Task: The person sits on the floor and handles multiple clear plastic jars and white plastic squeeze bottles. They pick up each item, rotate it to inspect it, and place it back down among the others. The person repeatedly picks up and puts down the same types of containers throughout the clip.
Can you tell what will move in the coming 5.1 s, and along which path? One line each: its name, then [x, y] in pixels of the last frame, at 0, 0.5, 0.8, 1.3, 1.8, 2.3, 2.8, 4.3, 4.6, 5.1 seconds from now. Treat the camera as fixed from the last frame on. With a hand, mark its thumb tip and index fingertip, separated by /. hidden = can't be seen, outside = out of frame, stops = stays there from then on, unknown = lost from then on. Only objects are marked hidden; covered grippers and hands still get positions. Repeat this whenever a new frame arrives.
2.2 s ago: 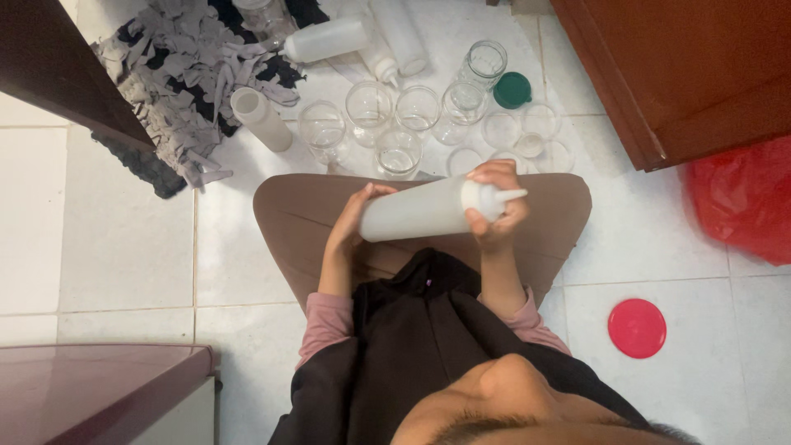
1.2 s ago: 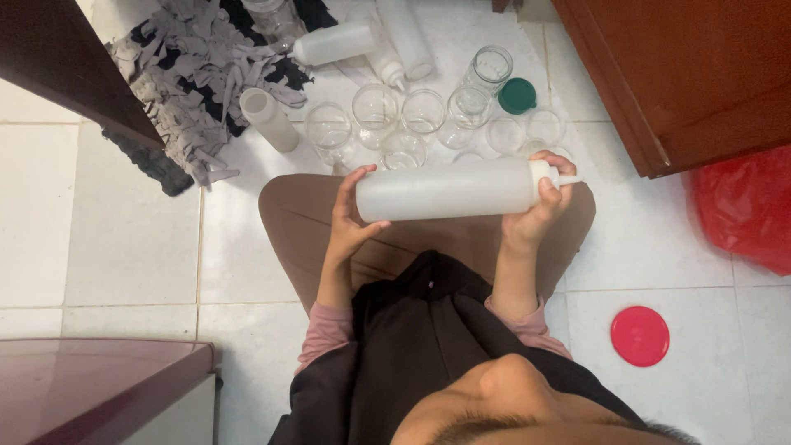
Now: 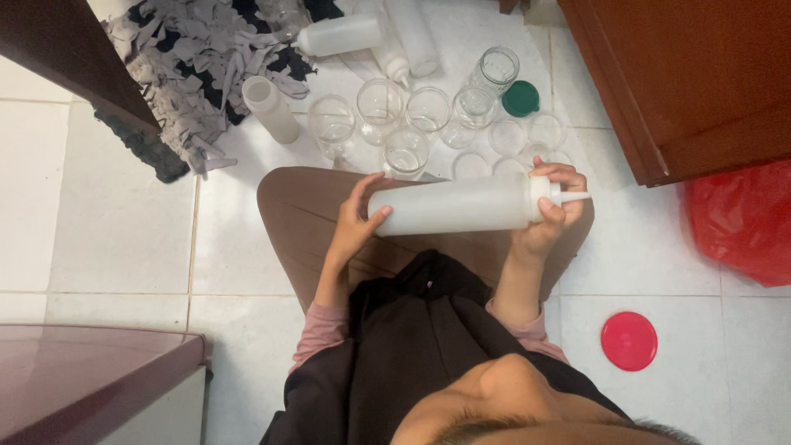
large white squeeze bottle: [450, 206] [448, 225] [436, 240] [451, 220] [436, 247] [434, 240] [267, 145] [259, 147] stops
white nozzle cap: [546, 198] [514, 199] [514, 191] [502, 186] [501, 187] [504, 182] [562, 168] [541, 160] [535, 159] [505, 137]
left hand: [388, 212]/[383, 182] [411, 268]/[416, 217] [402, 252]/[425, 217] [441, 262]/[437, 192] [426, 266]/[442, 204] [452, 263]/[439, 186] [297, 154]/[218, 142] [281, 150]/[219, 146] [280, 147]/[215, 147] [348, 126]/[306, 111]
right hand: [546, 202]/[553, 177] [507, 208]/[513, 183] [520, 195]/[517, 172] [506, 183]/[516, 162] [508, 185]/[510, 167] [520, 177]/[510, 165] [594, 163]/[596, 157] [548, 161]/[549, 148] [542, 165]/[546, 150] [526, 112]/[529, 98]

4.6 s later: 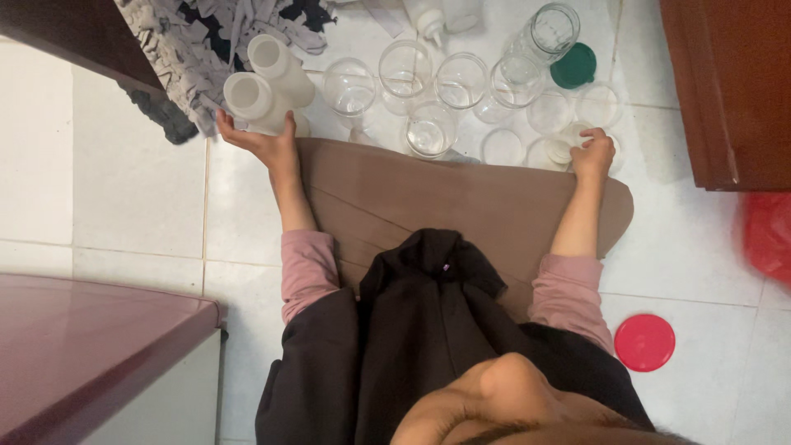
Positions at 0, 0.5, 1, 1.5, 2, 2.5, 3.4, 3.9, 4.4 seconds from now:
white nozzle cap: [569, 143] [541, 119] hidden hidden hidden hidden hidden hidden hidden
white squeeze bottle: outside outside outside outside [394, 105] [480, 174] [470, 220] [466, 200] [450, 193]
white nozzle cap: hidden hidden hidden hidden [355, 49] [533, 172] [529, 240] [546, 207] [528, 234]
left hand: [289, 114]/[217, 112] [366, 99]/[320, 82] [364, 78]/[321, 42] [380, 78]/[341, 42] [410, 152]/[383, 87] [464, 200]/[460, 150] [453, 247]/[467, 192] [429, 226]/[437, 163] [405, 172]/[425, 156]
right hand: [575, 150]/[583, 133] [570, 93]/[576, 77] [361, 32]/outside [392, 3]/outside [387, 145]/[407, 74] [500, 150]/[531, 116] [507, 216]/[521, 184] [542, 181]/[556, 156] [516, 194]/[544, 169]

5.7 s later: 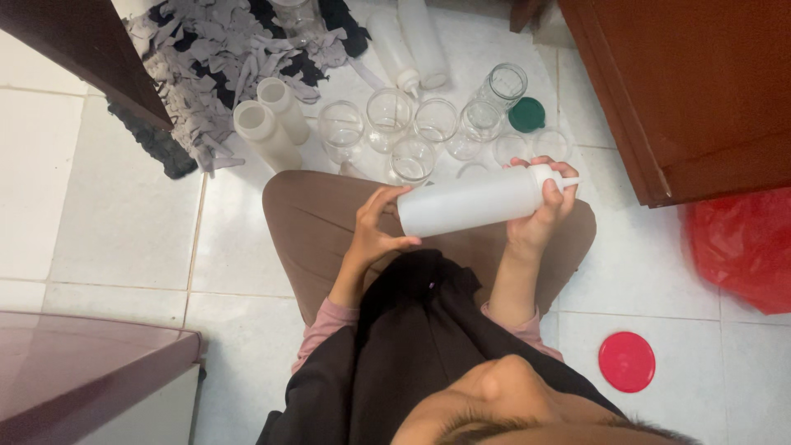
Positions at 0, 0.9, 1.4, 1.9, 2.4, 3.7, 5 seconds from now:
white squeeze bottle: [467, 201] [449, 205] [462, 205] [463, 234] [433, 222] [327, 32] [346, 75]
white nozzle cap: [548, 183] [526, 182] [540, 184] [541, 186] [522, 172] [544, 156] [549, 136]
left hand: [416, 238]/[405, 193] [378, 203]/[409, 195] [424, 241]/[398, 176] [415, 263]/[427, 238] [423, 260]/[421, 202] [351, 50]/[313, 10] [365, 107]/[324, 78]
right hand: [551, 183]/[553, 166] [527, 181]/[533, 165] [540, 180]/[547, 166] [546, 185]/[546, 169] [518, 174]/[525, 161] [525, 158]/[546, 146] [540, 137]/[562, 114]

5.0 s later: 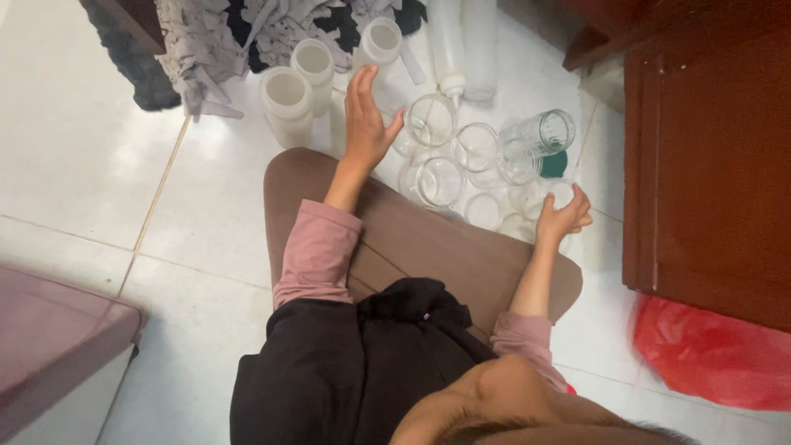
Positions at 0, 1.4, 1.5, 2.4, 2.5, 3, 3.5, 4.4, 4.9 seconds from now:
white squeeze bottle: [446, 40] [460, 13] [464, 18] [506, 264] [512, 272] [514, 299] [522, 272] [521, 279] [505, 329]
white nozzle cap: [454, 87] [484, 48] [500, 41] [562, 247] [567, 254] [583, 285] [594, 273] [583, 275] [568, 288]
left hand: [401, 106]/[372, 61] [418, 107]/[408, 76] [416, 110]/[405, 75] [452, 276]/[469, 231] [456, 285]/[474, 238] [448, 315]/[474, 261] [449, 296]/[448, 226] [464, 278]/[480, 255] [438, 333]/[466, 292]
right hand: [549, 193]/[578, 180] [492, 65]/[492, 75] [515, 49]/[513, 60] [544, 244]/[581, 234] [554, 251]/[587, 245] [573, 295]/[603, 277] [600, 279]/[614, 266] [582, 270]/[607, 268] [578, 304]/[586, 273]

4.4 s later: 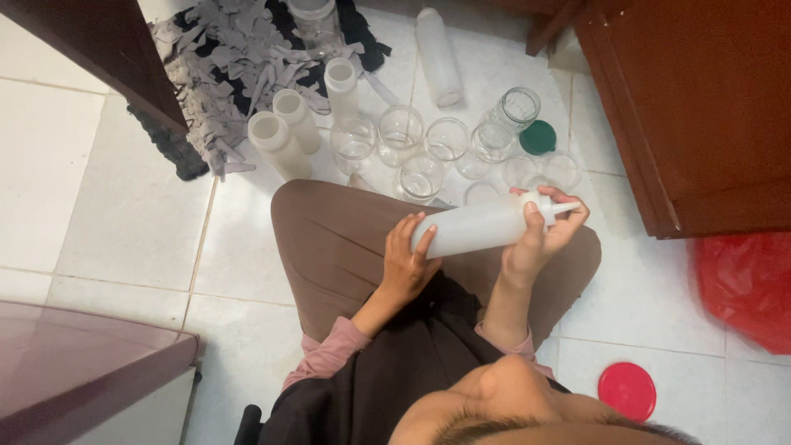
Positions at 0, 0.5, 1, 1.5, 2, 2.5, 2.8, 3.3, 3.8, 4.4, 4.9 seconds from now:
white squeeze bottle: [470, 227] [461, 276] [471, 246] [466, 253] [417, 166] [392, 64] [388, 47] [394, 80] [390, 88] [383, 91] [383, 86]
white nozzle cap: [539, 210] [523, 225] [534, 213] [532, 210] [542, 192] [543, 187] [520, 186] [519, 188] hidden hidden hidden
left hand: [444, 253]/[436, 220] [417, 303]/[449, 265] [444, 289]/[443, 233] [449, 296]/[449, 232] [436, 201]/[403, 154] [423, 91]/[377, 53] [414, 61]/[377, 34] [413, 91]/[389, 65] [404, 96]/[379, 65] [401, 88]/[396, 58] [384, 90]/[371, 63]
right hand: [530, 204]/[561, 197] [525, 233]/[534, 205] [521, 211]/[549, 196] [525, 211]/[544, 193] [552, 186]/[554, 177] [537, 181]/[553, 181] [506, 181]/[517, 176] [508, 194]/[510, 178] [515, 199]/[512, 179] [509, 204]/[516, 179] [532, 92]/[543, 58]

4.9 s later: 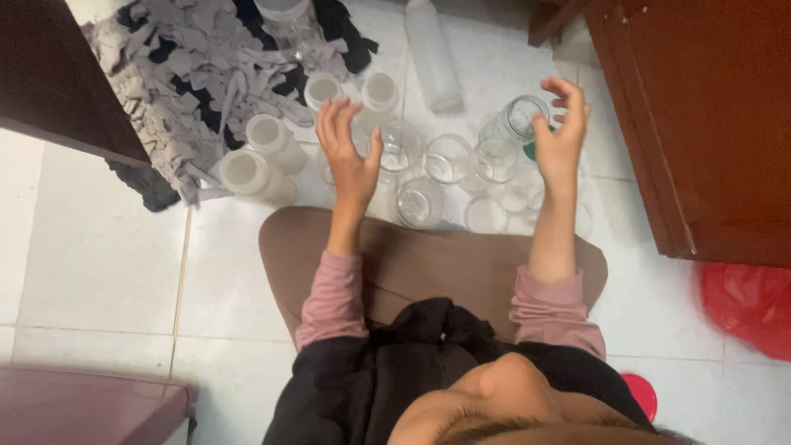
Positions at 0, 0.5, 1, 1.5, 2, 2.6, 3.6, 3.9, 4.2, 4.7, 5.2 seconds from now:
large white squeeze bottle with nozzle: [433, 57] [426, 62] [419, 102] [465, 249] [458, 275] [465, 349] [467, 281] [467, 262] [455, 267] [461, 264] [479, 265]
left hand: [376, 132]/[359, 107] [400, 158]/[378, 128] [402, 161]/[372, 130] [470, 269]/[461, 217] [465, 281]/[462, 236] [445, 352]/[492, 309] [383, 245]/[421, 242] [399, 300]/[381, 239] [362, 245]/[381, 260] [392, 274]/[377, 227] [446, 292]/[434, 244]
right hand: [539, 123]/[552, 88] [424, 107]/[457, 67] [460, 146]/[463, 126] [508, 258]/[540, 204] [485, 247]/[510, 229] [518, 332]/[518, 302] [563, 290]/[576, 265] [574, 248]/[574, 241] [565, 271]/[572, 254] [557, 284]/[575, 262] [556, 270]/[583, 266]

